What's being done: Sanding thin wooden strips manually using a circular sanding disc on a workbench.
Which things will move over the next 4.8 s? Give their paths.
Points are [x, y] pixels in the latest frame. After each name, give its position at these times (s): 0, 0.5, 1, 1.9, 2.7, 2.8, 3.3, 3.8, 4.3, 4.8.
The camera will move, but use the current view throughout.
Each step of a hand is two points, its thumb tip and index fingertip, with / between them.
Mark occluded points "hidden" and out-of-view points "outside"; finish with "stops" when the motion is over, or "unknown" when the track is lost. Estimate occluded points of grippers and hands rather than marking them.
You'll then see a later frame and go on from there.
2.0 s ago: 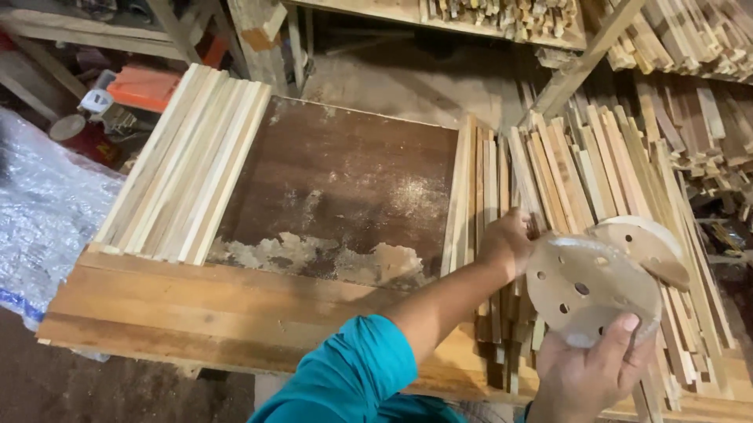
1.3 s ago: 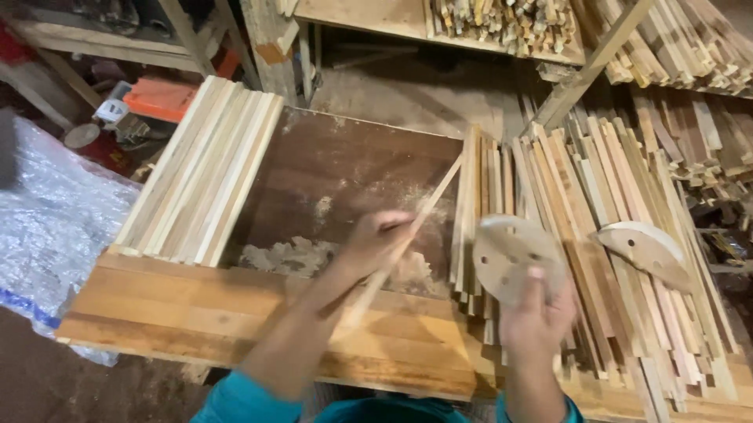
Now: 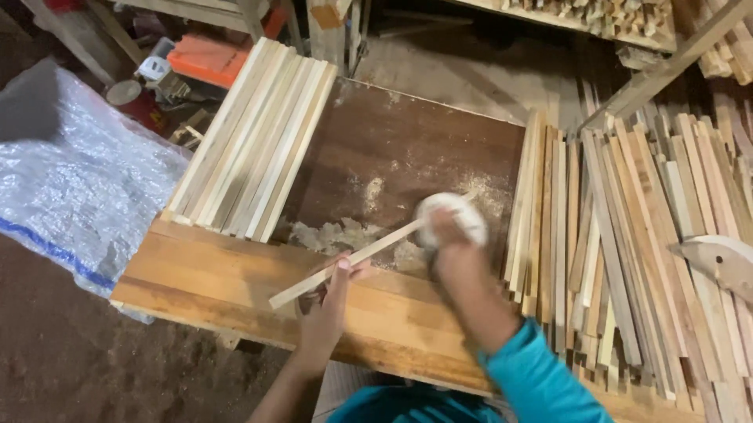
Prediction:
round perforated sanding disc: [452, 220] [413, 242] [384, 252] [405, 223] [477, 195] [486, 193] [435, 201] [454, 199] [367, 271] [390, 240]
pale thin wooden strip: [369, 251] [367, 257] [359, 264] [369, 256] [372, 247] [372, 251] [371, 260] [378, 263] [356, 276] [370, 258]
left hand: [348, 270]/[356, 260] [338, 271]/[353, 265] [337, 272]/[347, 266] [341, 273]/[358, 266] [338, 270]/[343, 291] [341, 266]/[358, 272] [348, 284]/[354, 269] [302, 300]/[354, 272] [346, 280]/[352, 275] [336, 273]/[350, 278]
right hand: [443, 256]/[434, 225] [417, 239]/[397, 232] [375, 280]/[367, 239] [393, 249]/[382, 218] [449, 225]/[458, 190] [474, 219]/[477, 213] [439, 221]/[442, 219] [446, 215]/[469, 196] [400, 266]/[373, 256] [406, 255]/[394, 232]

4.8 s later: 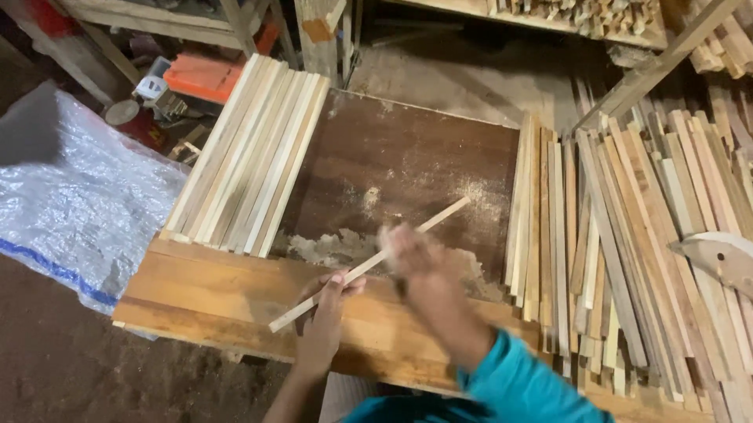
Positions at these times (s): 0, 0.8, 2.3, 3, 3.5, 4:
round perforated sanding disc: [391, 244] [357, 264] [387, 235] [452, 197] [431, 204] [395, 227]
pale thin wooden strip: [371, 263] [351, 283] [370, 266] stops
left hand: [337, 280]/[352, 284] [339, 281]/[349, 280] [350, 287]/[348, 284] [355, 290]/[351, 291] [351, 291]/[349, 289] [338, 300]/[352, 296]
right hand: [407, 258]/[394, 236] [399, 277]/[371, 238] [398, 253]/[380, 234] [457, 221]/[446, 199] [436, 226]/[428, 211] [419, 244]/[407, 216]

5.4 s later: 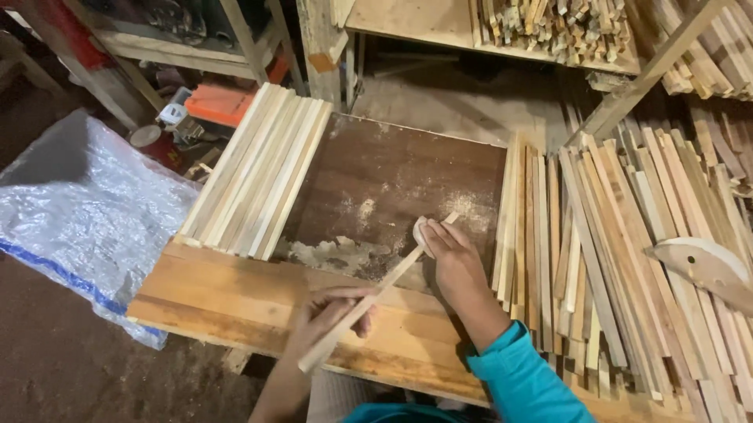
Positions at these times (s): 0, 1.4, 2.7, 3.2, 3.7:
round perforated sanding disc: [422, 233] [345, 265] [445, 204] [396, 221] [424, 205]
pale thin wooden strip: [386, 283] [338, 280] [363, 268] stops
left hand: [348, 304]/[370, 296] [329, 274]/[325, 285] [338, 282]/[332, 286] [344, 281]/[339, 290] [342, 280]/[342, 285]
right hand: [437, 248]/[421, 227] [371, 273]/[360, 252] [455, 232]/[444, 200] [404, 228]/[399, 228] [427, 214]/[414, 206]

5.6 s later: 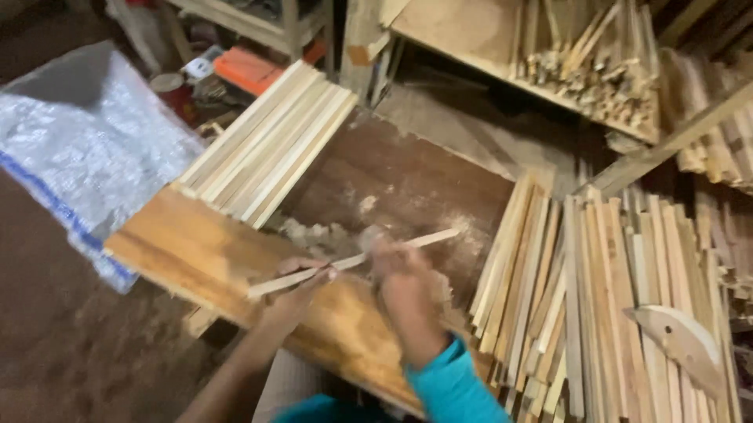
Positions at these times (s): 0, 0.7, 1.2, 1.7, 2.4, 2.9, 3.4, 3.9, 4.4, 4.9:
round perforated sanding disc: [372, 241] [440, 228] [444, 227] [451, 235] [375, 263] [315, 188] [291, 127] [286, 123] [286, 124] [387, 181]
pale thin wooden strip: [356, 260] [351, 262] [355, 260] [367, 273] [291, 241] [336, 154] [280, 150] [270, 150] [271, 155] hidden
left hand: [327, 272]/[319, 263] [339, 272]/[333, 267] [317, 273]/[320, 268] [336, 288]/[341, 288] [321, 257]/[324, 246] [286, 210]/[285, 200] [238, 201]/[244, 199] [239, 204]/[160, 184] [239, 190]/[171, 184] [250, 191]/[185, 164]
right hand: [390, 266]/[385, 249] [435, 254]/[432, 230] [442, 248]/[442, 225] [437, 242]/[438, 233] [381, 279]/[375, 255] [305, 164]/[324, 176] [279, 110]/[302, 121] [275, 110]/[289, 117] [276, 116]/[295, 124] [384, 185]/[387, 188]

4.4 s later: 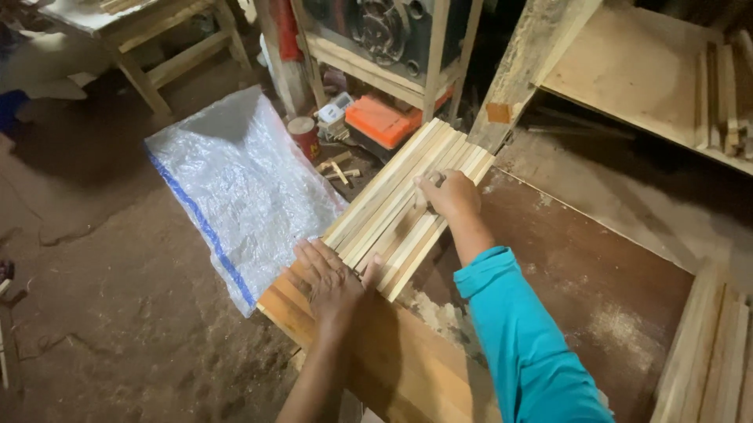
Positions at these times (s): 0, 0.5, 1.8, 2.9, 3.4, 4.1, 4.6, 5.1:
round perforated sanding disc: [426, 190] [552, 278] outside [589, 339] [615, 329] [508, 345] [518, 328] [573, 335]
tan thin wooden strip: hidden hidden [722, 405] [523, 362] [500, 351] [508, 361] [514, 361] [519, 359]
left hand: [377, 256]/[315, 241] [395, 268]/[339, 235] outside [508, 368]/[514, 357] [479, 354]/[490, 361] [480, 353]/[479, 370] [488, 361]/[480, 370] [492, 364]/[491, 371]
right hand: [418, 183]/[433, 189] [548, 284]/[544, 281] outside [592, 380]/[584, 328] [599, 356]/[587, 325] [506, 349]/[510, 334] [526, 355]/[525, 334] [588, 365]/[573, 344]

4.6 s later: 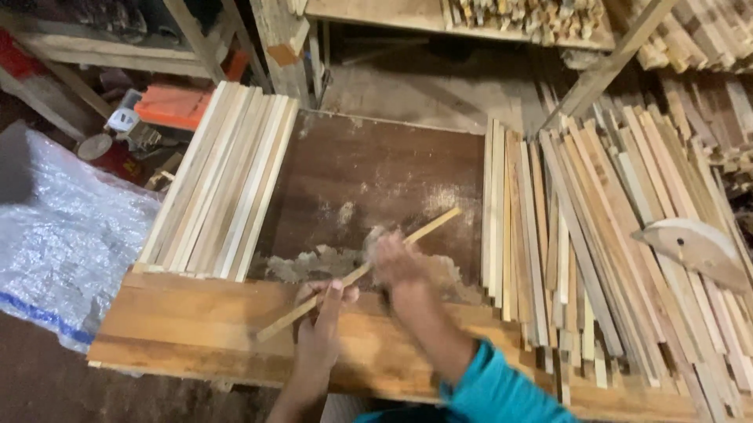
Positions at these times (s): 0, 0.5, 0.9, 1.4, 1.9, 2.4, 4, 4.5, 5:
round perforated sanding disc: [380, 243] [401, 226] [448, 222] [444, 213] [435, 213] [432, 201] [421, 200] [424, 198] [381, 230]
right hand: [394, 261]/[393, 245] [422, 244]/[409, 234] [399, 281]/[381, 247] [453, 239]/[443, 210] [449, 252]/[428, 212] [453, 239]/[428, 206] [442, 231]/[424, 194] [441, 224]/[429, 190] [396, 248]/[383, 241]

